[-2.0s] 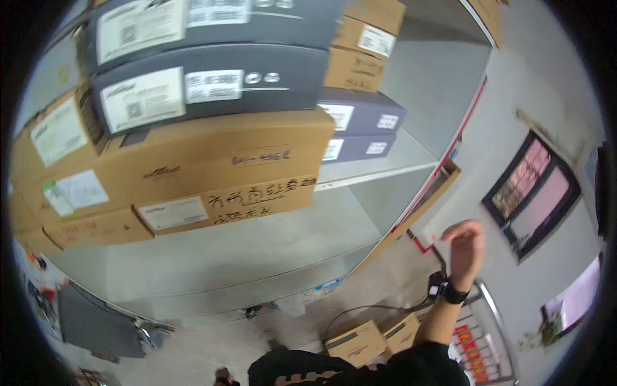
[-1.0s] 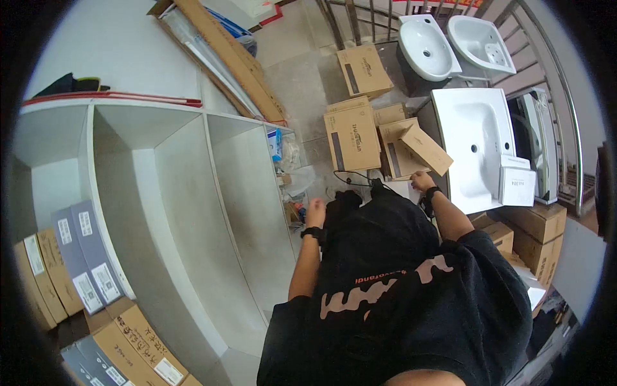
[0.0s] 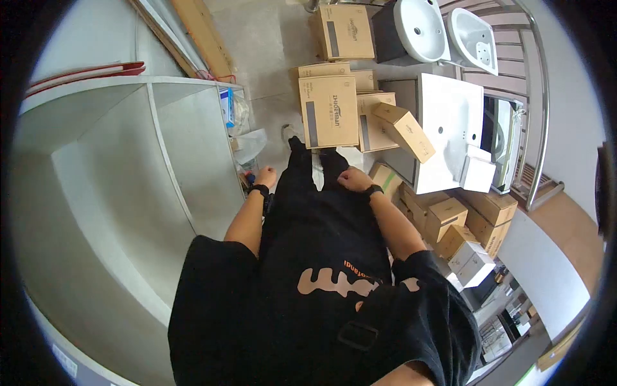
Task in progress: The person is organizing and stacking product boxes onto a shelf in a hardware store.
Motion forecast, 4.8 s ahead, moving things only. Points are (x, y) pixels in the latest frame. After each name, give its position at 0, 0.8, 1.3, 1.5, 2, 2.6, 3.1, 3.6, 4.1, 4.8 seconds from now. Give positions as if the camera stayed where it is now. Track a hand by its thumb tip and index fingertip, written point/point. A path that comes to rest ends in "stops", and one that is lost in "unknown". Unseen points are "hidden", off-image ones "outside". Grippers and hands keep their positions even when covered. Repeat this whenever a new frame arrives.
brown cardboard box with dark stripe: (329, 111) (328, 109) (323, 114) (309, 136) (183, 271) hidden hidden hidden hidden hidden
left hand: (273, 165)/(273, 169) (308, 114)/(306, 124) (307, 131)/(312, 134) (288, 157)/(295, 151) (278, 357)/(193, 325) unknown
right hand: (340, 179)/(341, 178) (358, 121)/(353, 125) (351, 136)/(339, 133) (344, 157)/(332, 149) (418, 222)/(373, 160) unknown

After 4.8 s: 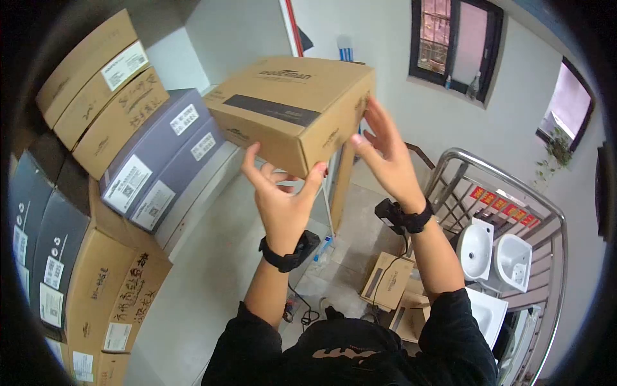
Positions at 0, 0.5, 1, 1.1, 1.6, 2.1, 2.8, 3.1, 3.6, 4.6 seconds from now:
brown cardboard box with dark stripe: (289, 109) (269, 101) (241, 93) (236, 92) (233, 90) (244, 81) (223, 85) (218, 84) (228, 91) (228, 91)
left hand: (320, 164)/(261, 145) (296, 145)/(250, 136) (292, 222)/(286, 217) (291, 237)/(287, 235) (293, 266)/(291, 266) (294, 273)/(291, 273) (300, 272)/(297, 273) (302, 278)/(300, 279) (310, 291)/(306, 293) (365, 280)/(360, 285)
right hand: (353, 139)/(370, 97) (306, 131)/(337, 82) (254, 116)/(283, 75) (248, 115)/(277, 80) (251, 107)/(268, 79) (264, 132)/(261, 110) (239, 117)/(235, 105) (230, 113)/(227, 106) (404, 163)/(401, 162) (392, 307)/(395, 310)

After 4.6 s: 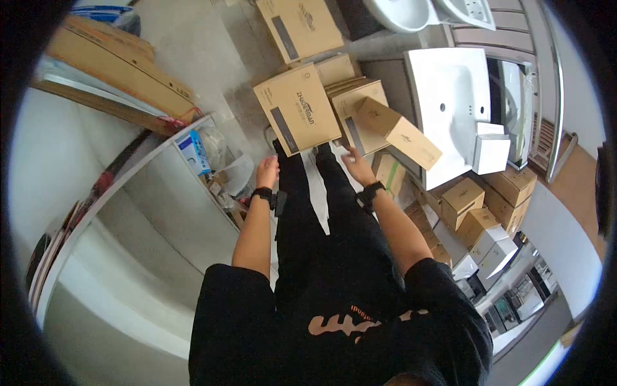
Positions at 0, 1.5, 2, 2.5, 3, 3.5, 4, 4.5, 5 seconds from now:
brown cardboard box with dark stripe: (297, 108) (284, 177) (280, 348) outside hidden hidden hidden hidden hidden
left hand: (274, 151)/(276, 155) (244, 219)/(249, 205) outside/(237, 364) outside unknown
right hand: (340, 155)/(346, 148) (348, 195)/(329, 186) (371, 381)/(329, 315) outside unknown

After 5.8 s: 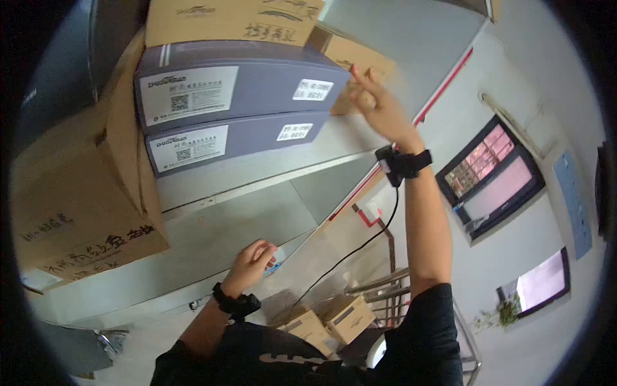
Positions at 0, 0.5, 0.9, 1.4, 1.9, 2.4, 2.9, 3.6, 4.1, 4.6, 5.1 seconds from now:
brown cardboard box with dark stripe: (308, 331) (308, 331) (308, 331) (308, 331) (308, 331) (306, 329) (323, 324) (319, 321) (336, 315) (424, 240) (416, 84)
left hand: (271, 244)/(275, 250) (260, 276)/(259, 279) (212, 325)/(207, 324) (264, 318)/(260, 318) (287, 321)/(280, 320) (291, 324)/(285, 325) (308, 316)/(300, 316) (291, 315)/(286, 319) (295, 344)/(285, 321) (371, 367)/(360, 284) (480, 150)/(396, 82)
right hand: (361, 89)/(364, 65) (369, 283)/(366, 283) outside outside (294, 352)/(298, 358) (299, 348)/(295, 353) (323, 342)/(317, 342) (329, 350)/(319, 348) (355, 352)/(345, 343) (448, 305)/(433, 275) (493, 142)/(465, 126)

